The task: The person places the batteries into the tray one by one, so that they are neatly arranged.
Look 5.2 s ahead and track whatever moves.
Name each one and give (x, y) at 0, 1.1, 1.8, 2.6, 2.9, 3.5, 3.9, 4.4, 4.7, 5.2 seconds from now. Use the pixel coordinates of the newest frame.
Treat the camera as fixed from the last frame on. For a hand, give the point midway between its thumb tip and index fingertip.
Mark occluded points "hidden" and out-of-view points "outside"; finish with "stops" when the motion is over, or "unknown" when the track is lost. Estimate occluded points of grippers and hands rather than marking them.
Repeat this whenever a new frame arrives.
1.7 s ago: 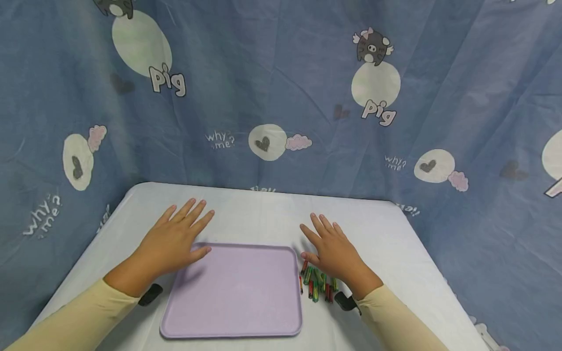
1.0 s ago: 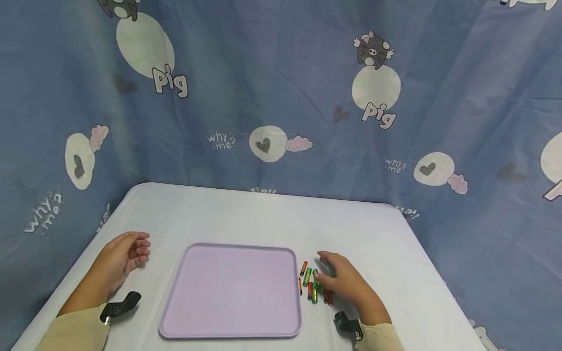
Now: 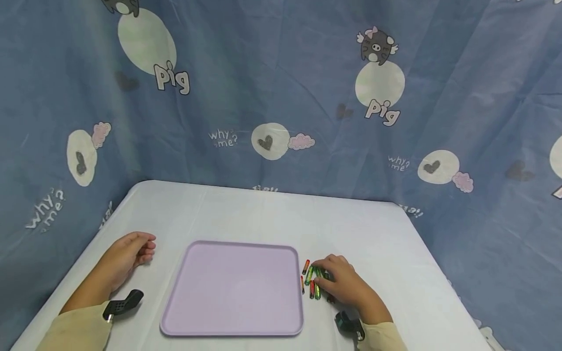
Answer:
green and gold battery: (318, 272) (320, 272) (314, 263) (292, 260) (281, 260) (258, 260) (243, 261) (227, 263) (218, 262) (203, 266)
left hand: (146, 238) (148, 238) (158, 242) (182, 252) (182, 257) stops
right hand: (304, 271) (308, 270) (303, 260) (281, 259) (270, 259) (248, 260) (233, 260) (217, 263) (208, 262) (193, 266)

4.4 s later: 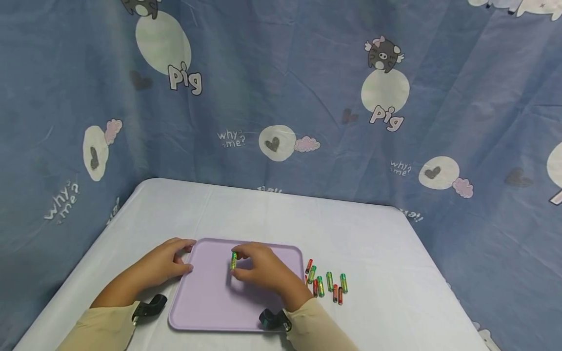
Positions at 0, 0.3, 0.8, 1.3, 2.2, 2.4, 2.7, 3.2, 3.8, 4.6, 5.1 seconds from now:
green and gold battery: (234, 260) (225, 260) (210, 263) (199, 271) (186, 278) stops
right hand: (225, 260) (216, 259) (201, 263) (190, 273) (179, 281) (182, 282) (184, 279) (223, 257) (266, 255) (302, 267) (311, 282)

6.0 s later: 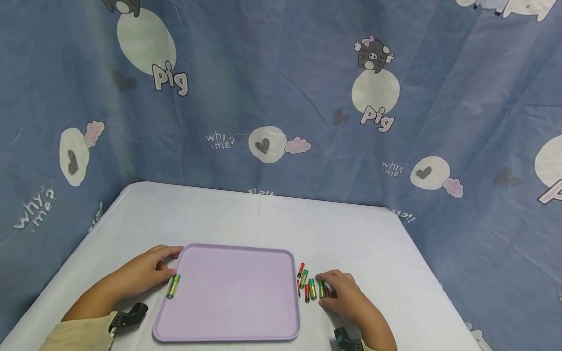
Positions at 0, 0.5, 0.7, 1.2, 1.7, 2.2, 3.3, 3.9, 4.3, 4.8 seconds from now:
green and gold battery: (321, 289) (319, 286) (320, 283) (315, 277) (295, 277) (278, 276) (236, 273) (217, 276) (201, 280) (192, 285)
right hand: (307, 289) (306, 286) (306, 282) (302, 274) (283, 275) (266, 274) (225, 273) (205, 275) (190, 280) (179, 286)

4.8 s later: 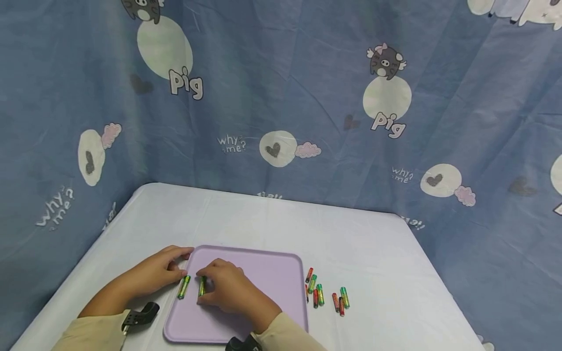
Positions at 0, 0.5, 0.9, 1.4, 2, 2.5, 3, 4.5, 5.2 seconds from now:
green and gold battery: (202, 286) (193, 286) stops
right hand: (189, 287) (181, 288) (177, 283) (178, 282) (189, 282) (220, 276) (244, 275) (325, 276) (329, 292)

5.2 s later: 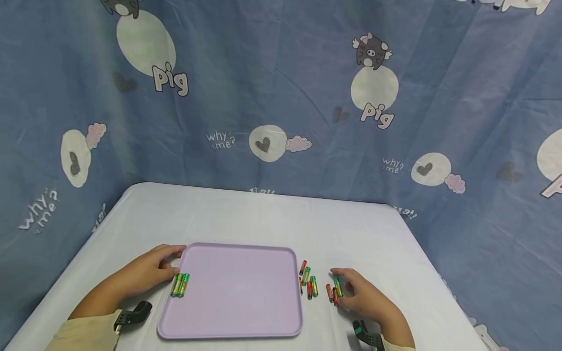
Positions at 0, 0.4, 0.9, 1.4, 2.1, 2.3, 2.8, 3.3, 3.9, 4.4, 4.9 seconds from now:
green and gold battery: (338, 286) (339, 288) (343, 285) (339, 278) (328, 272) (323, 273) (311, 264) (294, 258) (274, 260) (261, 261) (242, 263)
right hand: (323, 285) (323, 288) (326, 285) (324, 276) (313, 270) (310, 269) (299, 263) (282, 257) (263, 260) (250, 261) (231, 262)

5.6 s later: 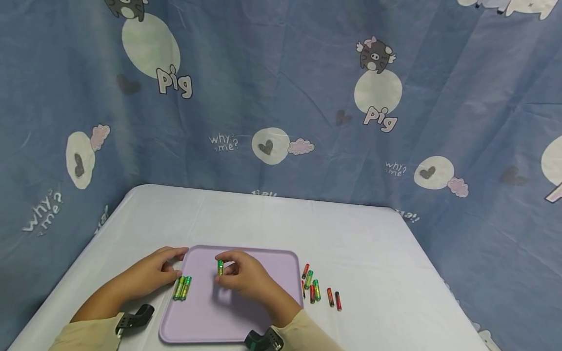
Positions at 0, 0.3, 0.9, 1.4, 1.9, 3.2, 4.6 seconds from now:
green and gold battery: (220, 267) (209, 273) (193, 284) (191, 286) stops
right hand: (208, 269) (196, 274) (181, 285) (177, 287) (178, 283) (243, 254) (305, 281)

